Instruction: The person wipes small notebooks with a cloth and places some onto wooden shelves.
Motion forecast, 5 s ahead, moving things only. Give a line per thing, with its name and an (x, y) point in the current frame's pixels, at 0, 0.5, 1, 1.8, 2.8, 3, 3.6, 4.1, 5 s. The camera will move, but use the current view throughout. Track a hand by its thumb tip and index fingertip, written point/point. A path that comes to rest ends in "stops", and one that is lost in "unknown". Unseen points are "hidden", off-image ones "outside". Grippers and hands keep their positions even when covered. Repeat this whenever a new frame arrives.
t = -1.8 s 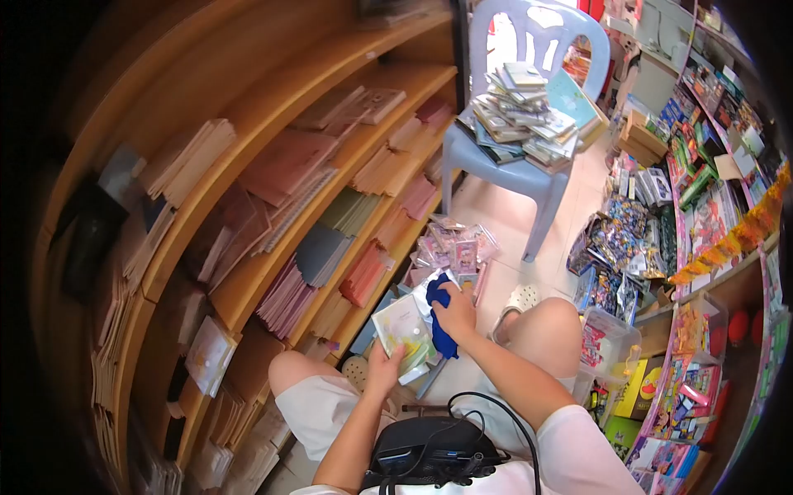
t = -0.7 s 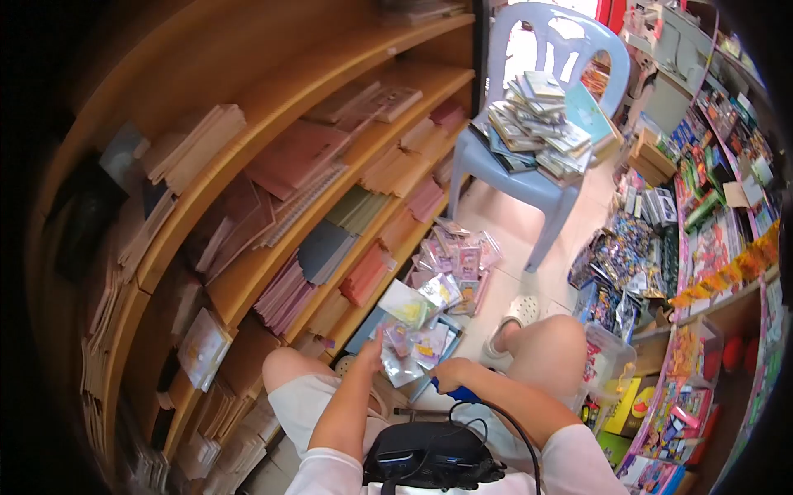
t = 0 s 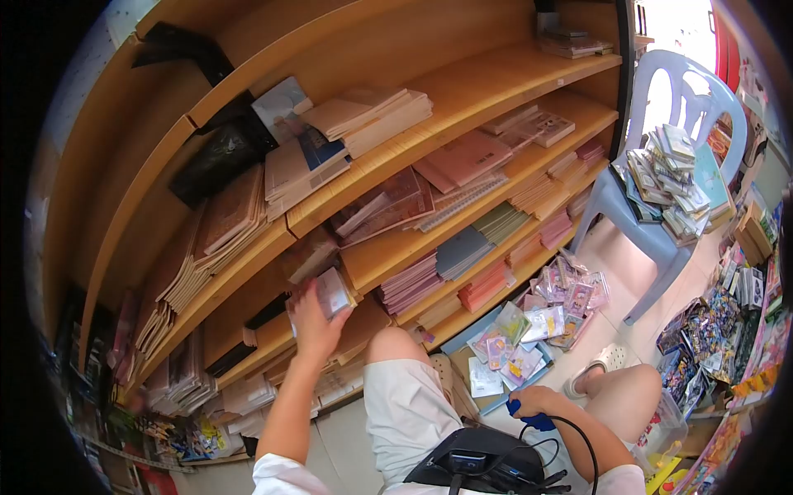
blue cloth: (534, 414) (532, 415) (511, 355) (562, 330) (531, 345) (518, 371) (523, 371) (537, 365) (546, 340)
small light blue illustrated notebook: (323, 298) (326, 294) (409, 328) (499, 364) (505, 352) (495, 348) (497, 346) (504, 353) (491, 361)
left hand: (350, 313)/(316, 281) (331, 333)/(301, 278) (370, 319)/(431, 316) (485, 344)/(526, 353) (492, 332)/(517, 334) (489, 330)/(516, 339) (489, 326)/(516, 334) (523, 361)/(503, 329) (471, 335)/(515, 337)

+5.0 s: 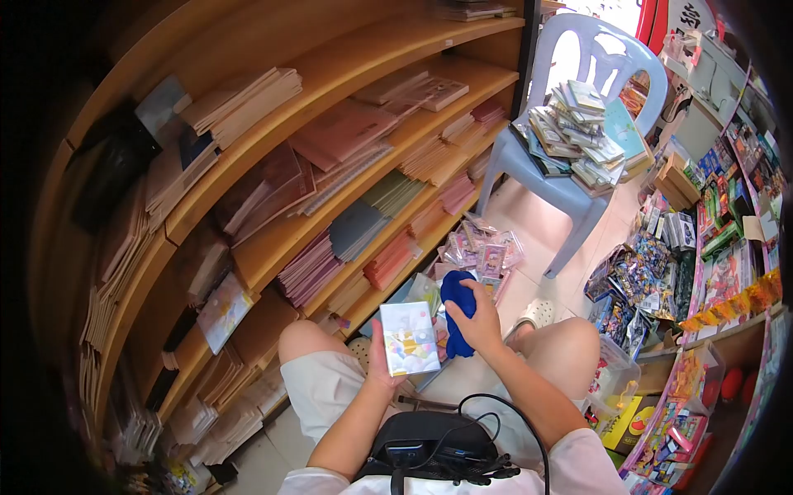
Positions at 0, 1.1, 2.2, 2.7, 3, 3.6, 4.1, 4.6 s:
blue cloth: (457, 309) (466, 351) (469, 393) (465, 387) (459, 374) (427, 344) (448, 335) (429, 362)
small light blue illustrated notebook: (409, 338) (380, 304) (430, 293) stops
small light blue illustrated notebook: (224, 312) (224, 312) (224, 312) (230, 301) (219, 300) (413, 324) (426, 343) (412, 337)
left hand: (376, 317)/(424, 310) (347, 285)/(393, 275) (377, 299)/(377, 302) (243, 324)/(215, 299) (219, 320)/(208, 307) (370, 313)/(421, 308) (409, 322)/(438, 324) (389, 321)/(423, 322)
right hand: (444, 308)/(461, 287) (448, 350)/(440, 330) (452, 388)/(443, 382) (445, 391)/(438, 375) (440, 375)/(433, 357) (424, 365)/(414, 341) (433, 328)/(434, 310) (415, 359)/(410, 338)

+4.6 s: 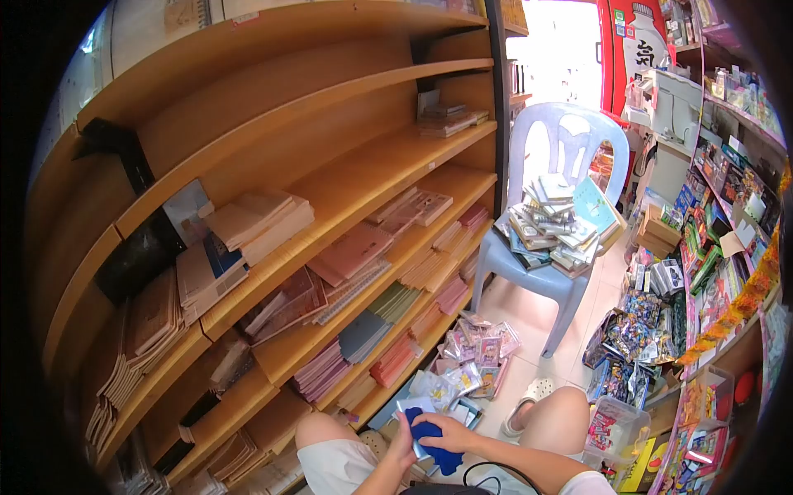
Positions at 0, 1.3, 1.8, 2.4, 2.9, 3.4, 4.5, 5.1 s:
blue cloth: (435, 442) (435, 434) (431, 412) (448, 402) (432, 406) (438, 440) (476, 458) (473, 461)
small light blue illustrated notebook: (419, 424) (401, 419) (402, 418) (432, 434) (417, 424) (408, 415) (419, 400) (444, 358)
left hand: (397, 411)/(427, 411) (385, 404)/(411, 403) (375, 401)/(406, 393) (412, 411)/(444, 413) (394, 403)/(423, 400) (385, 397)/(416, 391) (390, 385)/(418, 378) (462, 418)/(465, 422)
right hand: (422, 441)/(416, 423) (422, 439)/(422, 414) (437, 427)/(428, 413) (446, 396)/(449, 384) (433, 421)/(434, 404) (425, 439)/(419, 425) (459, 456)/(445, 452) (452, 459)/(444, 453)

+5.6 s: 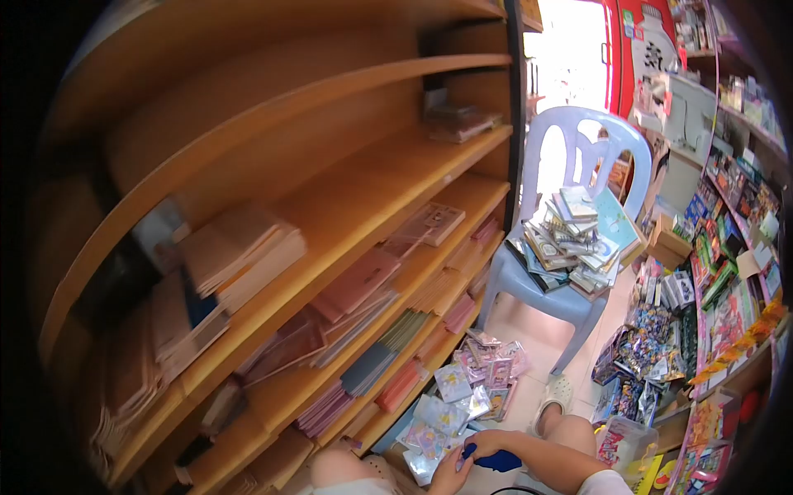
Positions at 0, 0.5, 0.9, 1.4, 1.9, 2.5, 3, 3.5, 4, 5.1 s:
blue cloth: (493, 458) (485, 422) (509, 404) (520, 399) (520, 400) (536, 338) (517, 356) (478, 387) (474, 400) (521, 376)
yellow notebook with cartoon cover: (456, 124) (456, 124) (456, 124) (458, 132) (417, 123) (451, 307) (469, 371) (428, 396) (432, 396) (453, 414)
left hand: (470, 459)/(463, 450) (465, 442)/(466, 442) (464, 367)/(463, 365) (485, 145)/(477, 128) (458, 109)/(450, 110) (466, 285)/(467, 295) (464, 369)/(469, 370) (463, 372)/(474, 364) (456, 377)/(475, 366) (467, 397)/(502, 395)
right hand: (470, 461)/(468, 450) (468, 426)/(458, 420) (494, 410)/(484, 404) (500, 417)/(487, 413) (506, 411)/(493, 408) (531, 336)/(533, 318) (511, 338)/(510, 329) (489, 406)/(479, 386) (486, 415)/(477, 403) (502, 379)/(488, 365)

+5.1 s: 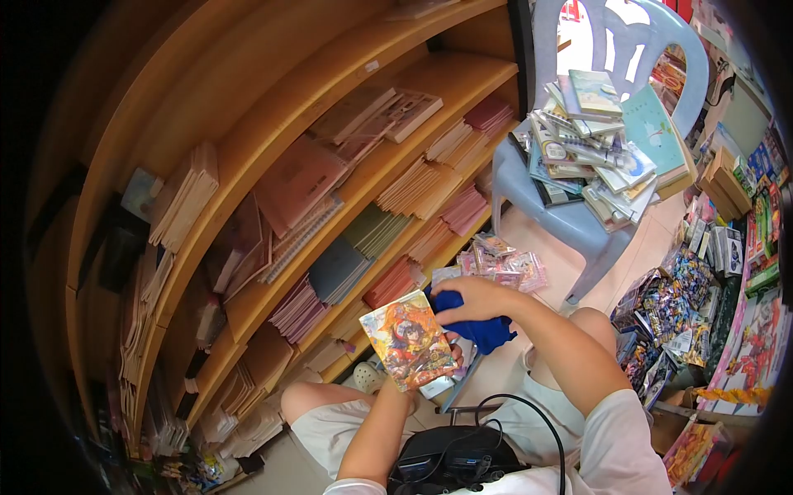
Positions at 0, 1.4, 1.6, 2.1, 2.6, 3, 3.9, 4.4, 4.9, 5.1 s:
blue cloth: (472, 321) (457, 333) (459, 348) (458, 346) (459, 346) (459, 347) (460, 348) (476, 337) stops
yellow notebook with cartoon cover: (409, 340) (408, 342) (418, 353) (401, 359) (400, 361) (401, 361) (399, 363) (398, 359) (421, 355) (419, 354)
left hand: (412, 328)/(452, 335) (373, 342)/(379, 331) (383, 343)/(398, 334) (385, 343)/(404, 334) (389, 348)/(407, 340) (388, 349)/(405, 339) (385, 353)/(400, 344) (378, 356)/(391, 346) (399, 350)/(400, 347) (403, 350)/(400, 347)
right hand: (439, 322)/(438, 295) (427, 342)/(421, 320) (420, 345)/(415, 331) (417, 334)/(410, 325) (417, 333)/(410, 325) (417, 333)/(410, 325) (418, 337)/(411, 327) (434, 328)/(432, 317) (439, 339)/(431, 326) (440, 336)/(429, 323)

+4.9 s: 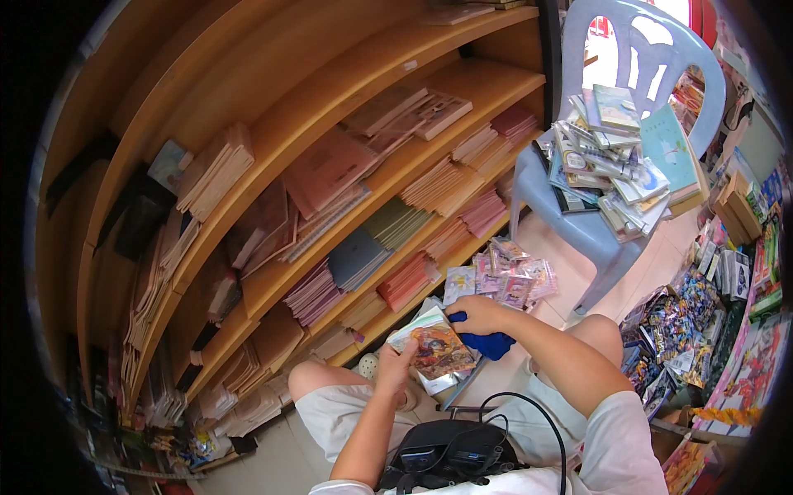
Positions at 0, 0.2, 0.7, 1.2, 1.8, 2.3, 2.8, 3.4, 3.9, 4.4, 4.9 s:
blue cloth: (486, 338) (485, 337) (442, 319) (509, 374) (503, 365) (509, 343) (505, 338) (499, 261) (498, 311) (486, 269) (468, 282)
yellow notebook with cartoon cover: (431, 346) (429, 345) (431, 353) (446, 324) (458, 300) (458, 300) (458, 300) (458, 300) hidden hidden hidden
pale pink notebook: (458, 14) (458, 14) (458, 14) (458, 14) (458, 14) (462, 12) (435, 10) (507, 218) (503, 259) (432, 267) (454, 295)
right hand: (451, 330)/(444, 318) (452, 328)/(442, 314) (435, 331)/(432, 309) (492, 381)/(481, 373) (482, 373)/(470, 368) (473, 362)/(466, 361) (464, 357)/(457, 347) (518, 212)/(487, 206) (498, 239)/(475, 236) (477, 257)/(475, 237) (464, 286)/(458, 265)

